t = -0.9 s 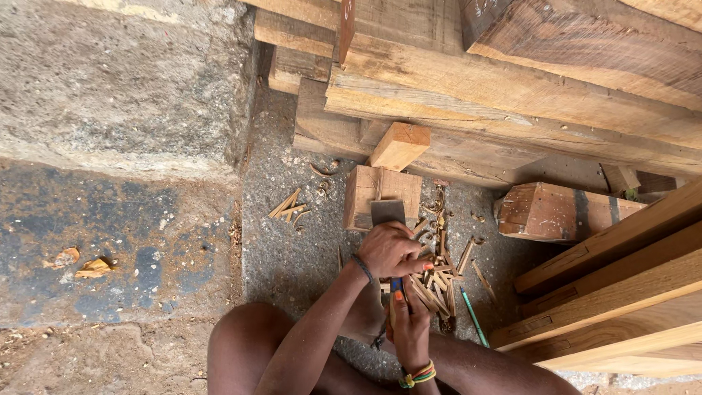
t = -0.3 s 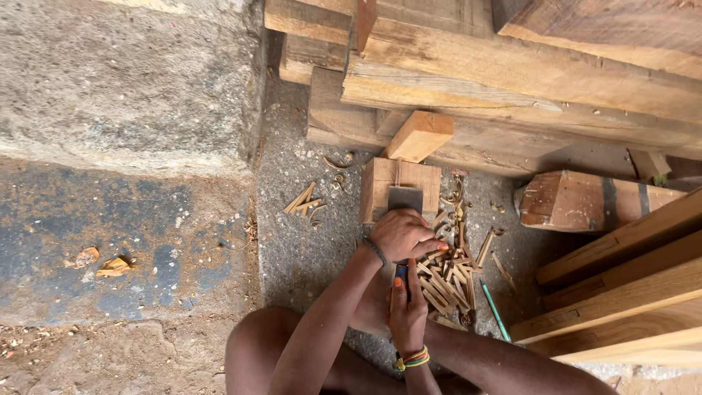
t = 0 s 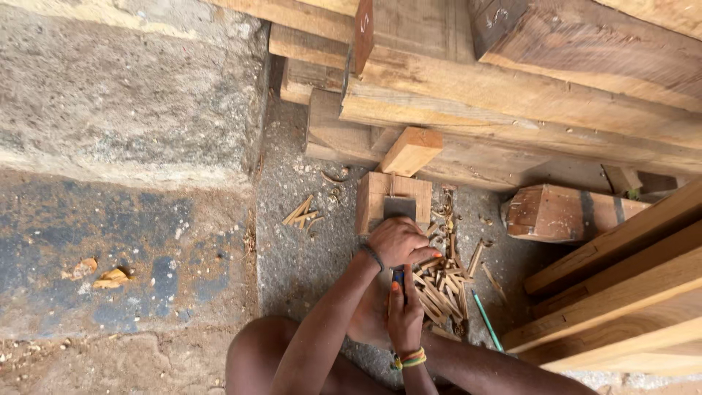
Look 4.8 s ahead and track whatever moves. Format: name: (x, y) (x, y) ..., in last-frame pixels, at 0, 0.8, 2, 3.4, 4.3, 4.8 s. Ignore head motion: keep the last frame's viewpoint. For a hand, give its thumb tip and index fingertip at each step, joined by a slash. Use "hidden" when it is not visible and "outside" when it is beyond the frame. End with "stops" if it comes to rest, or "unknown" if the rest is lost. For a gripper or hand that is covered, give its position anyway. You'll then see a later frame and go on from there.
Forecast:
wide-bladed chisel with blue and orange handle: (398, 259) (397, 248) (401, 256) (439, 266) (427, 277) (413, 275)
left hand: (438, 257)/(420, 250) (437, 249)/(414, 243) (440, 252)/(413, 249) (392, 213)/(377, 189) (452, 273)/(452, 241) (451, 279)/(428, 269)
right hand: (396, 286)/(409, 266) (392, 271)/(407, 254) (405, 285)/(412, 266) (442, 286)/(448, 266) (436, 305)/(442, 284) (421, 303)/(423, 281)

